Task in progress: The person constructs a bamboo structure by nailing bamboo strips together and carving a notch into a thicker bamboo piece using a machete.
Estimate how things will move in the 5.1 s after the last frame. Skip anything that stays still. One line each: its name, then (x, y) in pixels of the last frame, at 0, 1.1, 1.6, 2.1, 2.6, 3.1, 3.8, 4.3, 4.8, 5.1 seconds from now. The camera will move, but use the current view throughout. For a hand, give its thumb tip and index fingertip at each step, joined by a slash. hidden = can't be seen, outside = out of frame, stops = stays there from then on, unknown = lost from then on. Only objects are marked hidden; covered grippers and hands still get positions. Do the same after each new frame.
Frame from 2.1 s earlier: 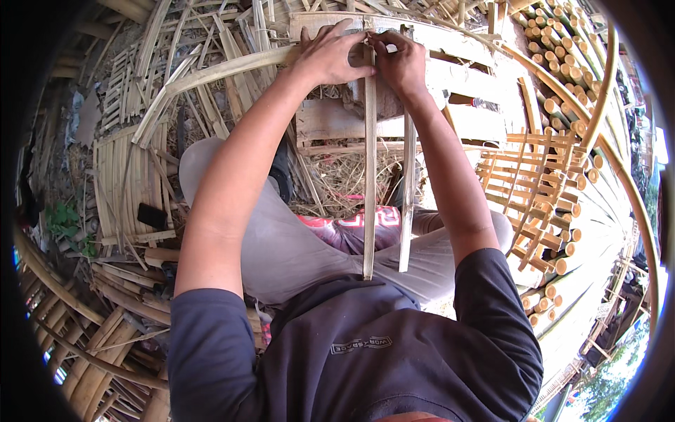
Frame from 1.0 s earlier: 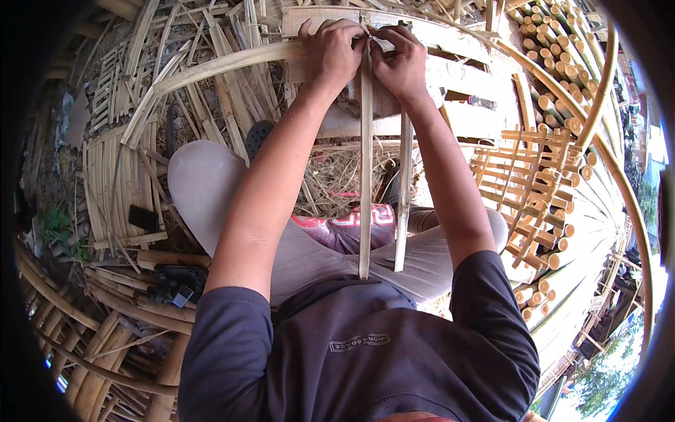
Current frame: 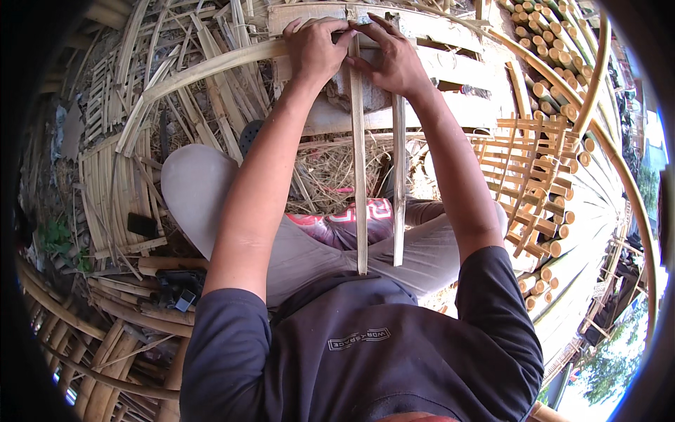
hammer with wooden handle: hidden hidden hidden hidden hidden hidden (441, 119) (473, 86) (432, 45) (402, 42)
right hand: (350, 58)/(355, 26) (351, 64)/(371, 59) (351, 65)/(369, 59) (351, 64)/(366, 56) (352, 64)/(367, 57) (356, 61)/(362, 21) (441, 128)/(450, 131) (471, 107)/(465, 118) (444, 88)/(450, 81) (424, 79)/(429, 69)

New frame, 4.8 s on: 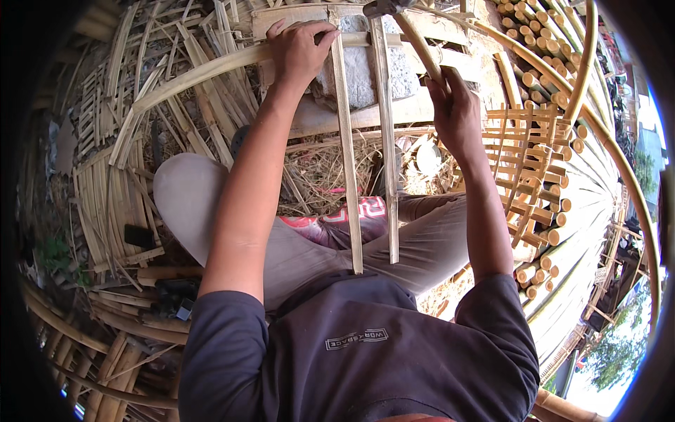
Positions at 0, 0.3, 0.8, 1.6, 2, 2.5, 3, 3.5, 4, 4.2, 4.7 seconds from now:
hammer with wooden handle: (416, 40) (385, 39) (400, 28) (382, 39) (390, 34) (382, 40) (391, 41) (411, 74) (404, 82) stops
left hand: (341, 33)/(331, 30) (339, 32)/(333, 30) (344, 32)/(334, 30) (342, 34)/(334, 32) (344, 35)/(334, 32) (344, 36)/(333, 34) (341, 37)/(333, 34) (343, 41)/(334, 35) (337, 43)/(336, 17) (346, 60)/(341, 20) (347, 63)/(341, 20)
right hand: (430, 82)/(436, 74) (410, 74)/(413, 64) (410, 71)/(415, 65) (405, 77)/(410, 74) (403, 77)/(408, 72) (404, 78)/(410, 75) (396, 88)/(412, 89) (383, 127)/(418, 124) (377, 130)/(411, 128) (379, 132)/(414, 129) (381, 136)/(418, 128)

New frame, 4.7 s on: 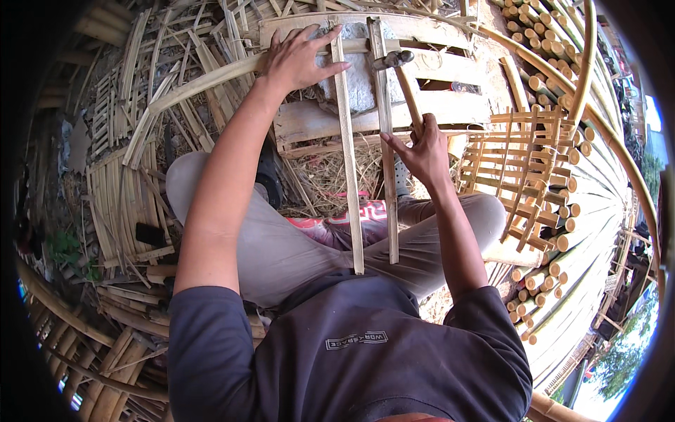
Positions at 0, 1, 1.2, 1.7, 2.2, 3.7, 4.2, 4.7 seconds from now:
hammer with wooden handle: (406, 89) (409, 83) (411, 66) (388, 48) (377, 48) (407, 18) (373, 31) (405, 17)
right hand: (381, 139)/(418, 130) (387, 132)/(421, 126) (386, 115)/(420, 115) (400, 82)/(411, 90) (394, 76)/(405, 83) (407, 55)/(419, 63) (397, 60)/(403, 61) (409, 51)/(419, 58)

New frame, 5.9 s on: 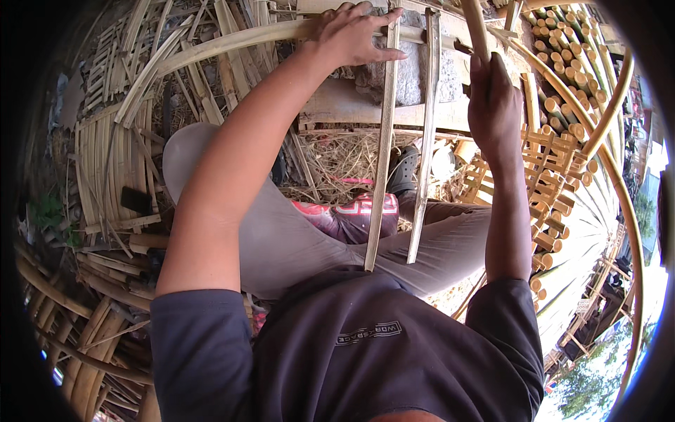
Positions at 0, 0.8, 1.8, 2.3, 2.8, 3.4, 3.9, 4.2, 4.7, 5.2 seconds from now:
hammer with wooden handle: (475, 23) (429, 66) (418, 77) (422, 77) (423, 77) (453, 28) (448, 25) (439, 38) (477, 14) (460, 24)
right hand: (469, 62)/(475, 73) (384, 118)/(420, 118) (380, 125)/(412, 129) (381, 126)/(415, 128) (381, 126)/(416, 128) (457, 71)/(461, 86) (464, 63)/(472, 77) (459, 74)/(468, 87) (466, 64)/(472, 71) (470, 64)/(475, 76)

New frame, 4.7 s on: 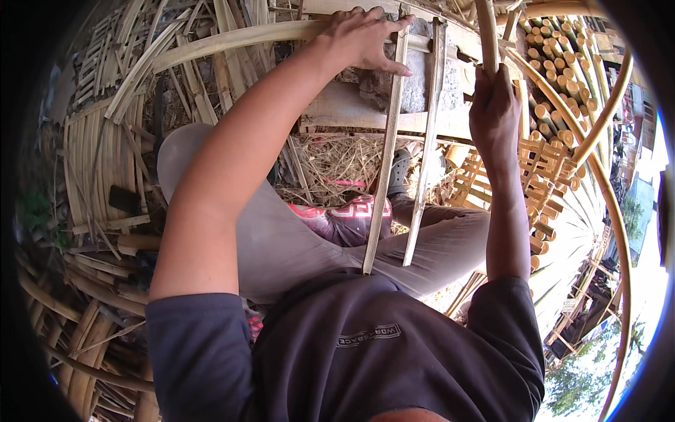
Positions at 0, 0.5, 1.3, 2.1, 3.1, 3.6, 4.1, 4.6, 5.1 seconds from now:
hammer with wooden handle: (487, 30) (470, 37) (446, 55) (436, 58) (504, 89) (481, 112) (468, 111) (451, 107) (448, 122)
thin flat bamboo strip: (390, 138) (391, 139) (391, 136) (390, 139) (386, 139) (372, 136) (390, 146) stops
left hand: (406, 83)/(408, 20) (404, 78)/(403, 19) (407, 75)/(402, 11) (406, 79)/(403, 19) (405, 79)/(410, 22) (393, 69)/(401, 12) (341, 58)/(334, 34) (312, 103)/(304, 87) (300, 126)/(287, 130)
right hand: (472, 77)/(477, 84) (475, 78)/(478, 89) (465, 90)/(469, 100) (455, 90)/(460, 101) (499, 120)/(497, 136) (451, 133)/(462, 148) (460, 134)/(461, 141) (450, 133)/(453, 133) (449, 133)/(461, 129)

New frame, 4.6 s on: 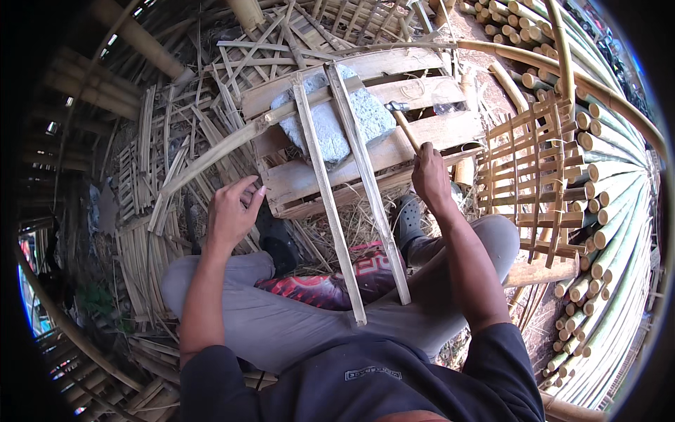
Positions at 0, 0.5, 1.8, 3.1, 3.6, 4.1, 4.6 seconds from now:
hammer with wooden handle: (407, 131) (407, 146) (399, 142) (402, 148) (399, 146) (403, 144) (406, 145)
left hand: (263, 189)/(255, 179) (262, 209)/(254, 215) (279, 238)/(272, 213) (287, 241)/(282, 216) (296, 253)/(282, 244) (297, 255)/(289, 238) (302, 252)/(294, 233)
right hand: (420, 156)/(424, 154) (412, 156)/(424, 146) (396, 160)/(401, 161) (394, 167)/(401, 170) (402, 159)/(408, 164) (399, 165)/(406, 169) (399, 166)/(406, 169)

